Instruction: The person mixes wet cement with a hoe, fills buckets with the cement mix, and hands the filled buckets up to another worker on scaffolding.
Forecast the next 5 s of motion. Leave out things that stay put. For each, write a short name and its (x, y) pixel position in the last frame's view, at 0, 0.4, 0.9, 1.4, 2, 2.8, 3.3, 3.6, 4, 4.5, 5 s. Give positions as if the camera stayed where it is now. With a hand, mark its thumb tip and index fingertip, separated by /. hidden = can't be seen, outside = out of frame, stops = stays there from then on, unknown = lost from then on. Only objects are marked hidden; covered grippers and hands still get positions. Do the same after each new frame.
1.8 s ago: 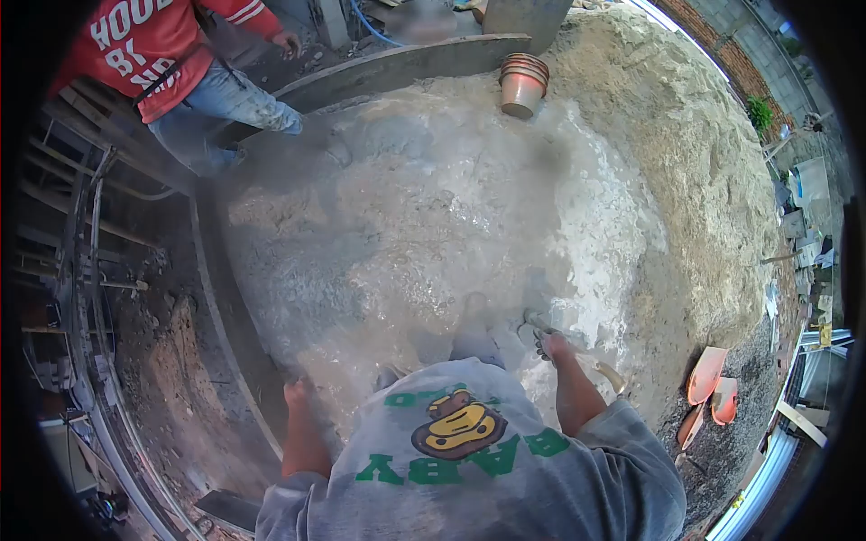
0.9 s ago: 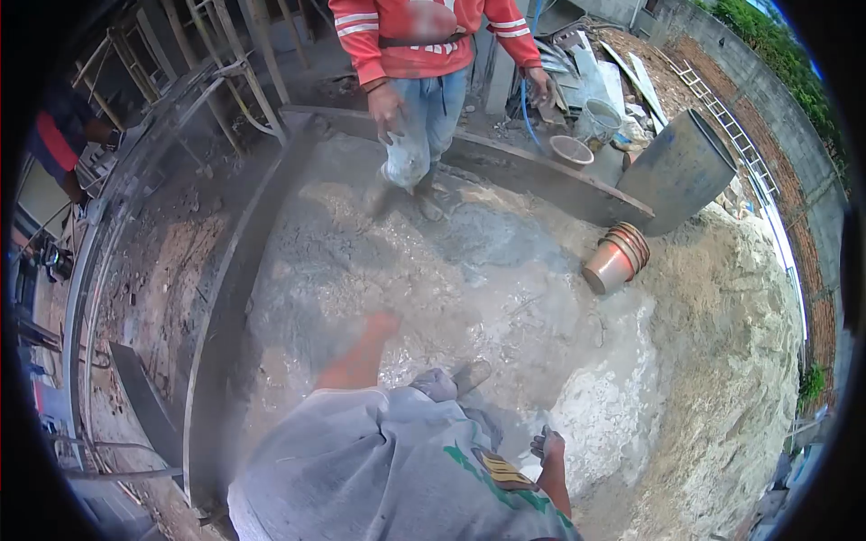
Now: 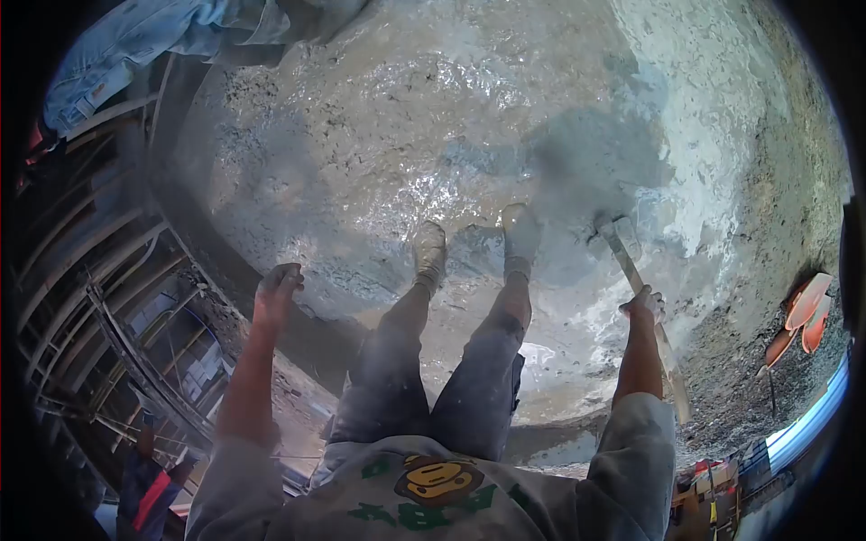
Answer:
wooden-handled hoe: (636, 281) (594, 303) (469, 128) (413, 187) (310, 279) (412, 253) (343, 294) (313, 301) (295, 307) (463, 264) (347, 294)
left hand: (295, 275)/(298, 271) (392, 274)/(395, 266) (446, 249)/(448, 241) (367, 285)/(373, 272) (264, 342)/(267, 332) (364, 323)/(371, 313) (295, 342)/(299, 333) (263, 350)/(265, 341) (243, 374)/(240, 367) (406, 323)/(411, 313) (293, 354)/(296, 352)
right hand: (626, 309)/(650, 296) (583, 316)/(584, 319) (470, 120)/(471, 124) (449, 141)/(453, 145) (336, 257)/(347, 261) (450, 207)/(453, 208) (376, 263)/(377, 266) (344, 276)/(348, 279) (285, 306)/(291, 309) (512, 209)/(510, 210) (379, 261)/(386, 266)

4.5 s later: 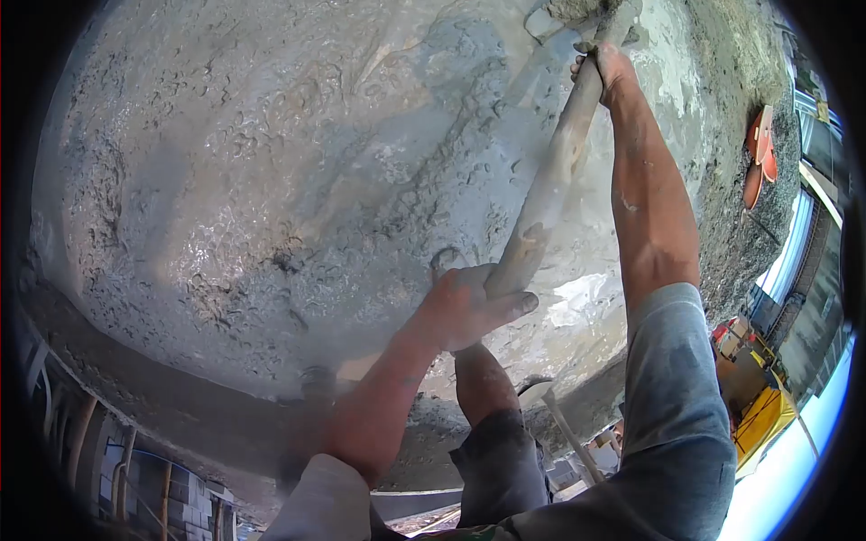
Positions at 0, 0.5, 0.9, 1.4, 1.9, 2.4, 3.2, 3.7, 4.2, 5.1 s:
wooden-handled hoe: (571, 128) (342, 309) (251, 406) (362, 293) (192, 340) (154, 420) (221, 378) (163, 419) (468, 356) (208, 444)
left hand: (516, 297)/(504, 277) (295, 500)/(295, 488) outside/(235, 538) (318, 471)/(311, 438) (168, 472)/(167, 441) (175, 538)/(178, 535) (178, 484)/(168, 459) (135, 511)/(135, 508) (374, 498)/(369, 453) outside
right hand: (585, 43)/(576, 50) (376, 211)/(385, 225) (255, 352)/(256, 360) (398, 173)/(392, 182) (251, 214)/(252, 216) (154, 369)/(162, 368) (287, 276)/(285, 281) (152, 396)/(166, 394) (511, 264)/(521, 265) (203, 474)/(209, 480)

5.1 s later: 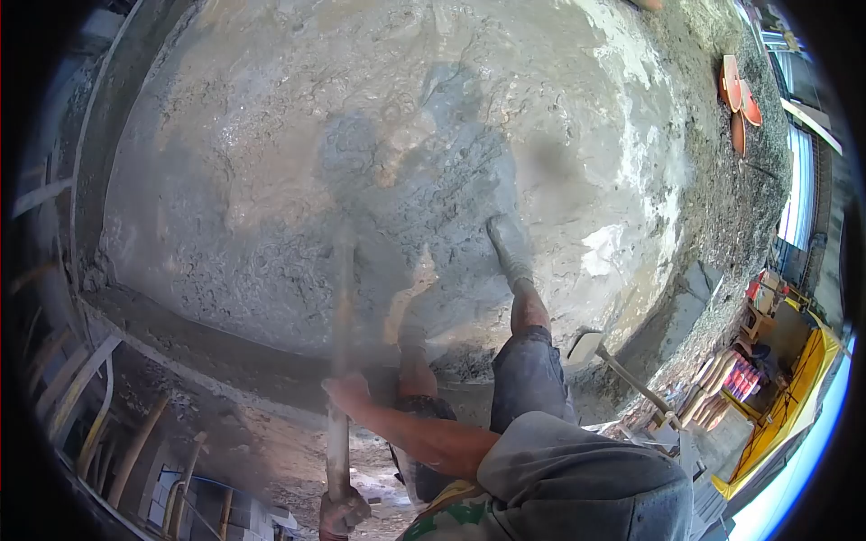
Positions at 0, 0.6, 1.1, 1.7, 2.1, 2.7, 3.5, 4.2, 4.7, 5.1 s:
wooden-handled hoe: (341, 345) (595, 140) (519, 151) (375, 322) (584, 156) (436, 235) (338, 356) (653, 149) (701, 176) (692, 178)
left hand: (351, 499)/(355, 497) (578, 188)/(582, 196) (499, 235)/(505, 242) (414, 465)/(416, 465) (568, 212)/(571, 219) (389, 325)/(409, 330) (325, 529)/(335, 522) (470, 498)/(464, 494) (503, 497)/(488, 487) (489, 468)/(483, 465)
right hand: (325, 386)/(330, 392) (589, 124)/(589, 131) (507, 157)/(508, 159) (369, 350)/(371, 355) (577, 143)/(575, 147) (424, 227)/(437, 227) (314, 379)/(318, 388) (678, 175)/(675, 166) (716, 176)/(713, 181) (721, 183)/(712, 185)

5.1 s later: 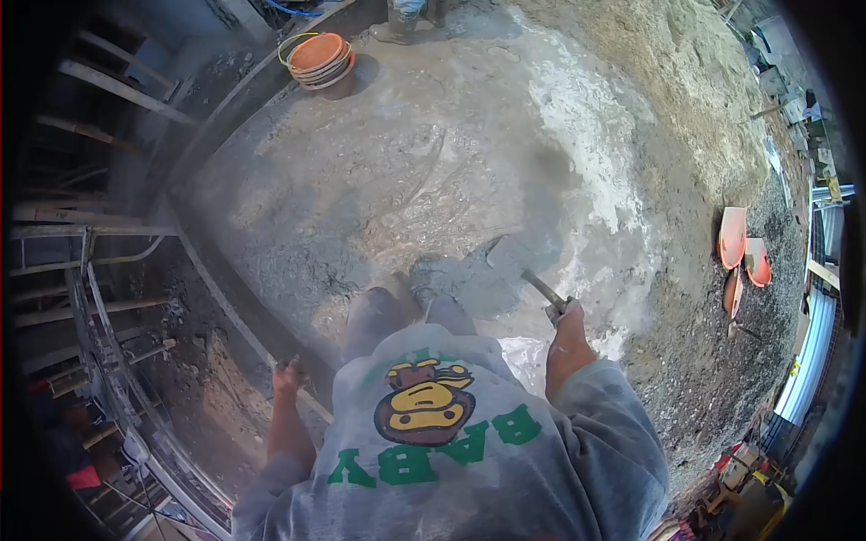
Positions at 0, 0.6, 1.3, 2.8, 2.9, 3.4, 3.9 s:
left hand: (296, 354)/(297, 358) (287, 266)/(288, 270) (296, 266)/(299, 270) (296, 274)/(304, 276) (313, 279)/(320, 281) (296, 211)/(306, 216) (283, 164)/(289, 166)
right hand: (571, 296)/(563, 298) (563, 266)/(574, 273) (490, 127)/(494, 130) (386, 78)/(393, 77) (380, 73)/(392, 73) (290, 66)/(298, 65) (287, 49)/(287, 53)

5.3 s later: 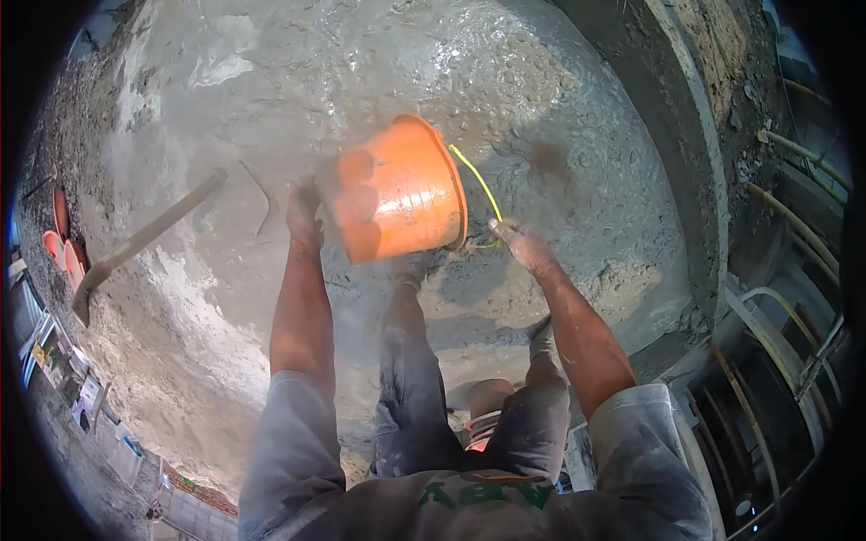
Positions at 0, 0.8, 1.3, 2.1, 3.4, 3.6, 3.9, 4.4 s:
orange bucket with yellow handle: (396, 193) (566, 230) (664, 305) hidden hidden hidden hidden hidden
orange bucket with wire handle: hidden hidden hidden hidden (530, 478) (530, 478) (528, 469) (558, 507)
left hand: (292, 183)/(315, 181) (577, 223)/(550, 214) (630, 274)/(630, 256) (365, 259)/(370, 232) (779, 415)/(777, 395) (662, 429)/(662, 407) (637, 412)/(630, 396) (655, 435)/(650, 420)
right hand: (490, 224)/(494, 235) (640, 278)/(638, 291) (703, 343)/(698, 343) unknown

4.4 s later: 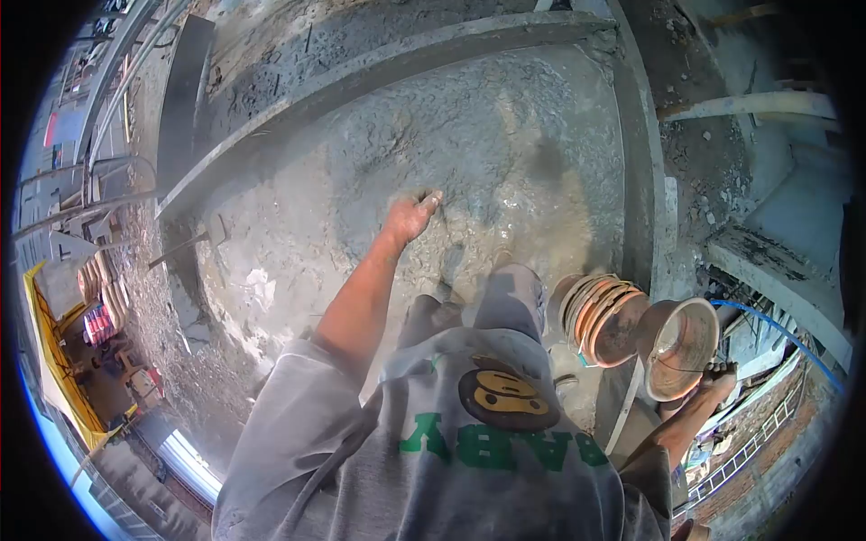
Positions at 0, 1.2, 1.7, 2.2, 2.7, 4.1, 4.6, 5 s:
orange bucket with wire handle: (674, 346) (290, 284) (288, 269) (338, 165) (388, 117) hidden hidden hidden
cement-stained bucket with wire handle: (620, 329) hidden hidden hidden hidden hidden (459, 300) (560, 277)
left hand: (437, 200)/(432, 199) (279, 312)/(285, 296) (272, 285)/(278, 291) (315, 169)/(306, 182) (364, 131)/(360, 138) (254, 253)/(261, 252) (212, 293)/(217, 293) (270, 248)/(273, 244)
right hand: (730, 359)/(726, 362) (265, 294)/(283, 282) (297, 261)/(308, 256) (384, 142)/(399, 141) (401, 74)/(414, 78) unknown

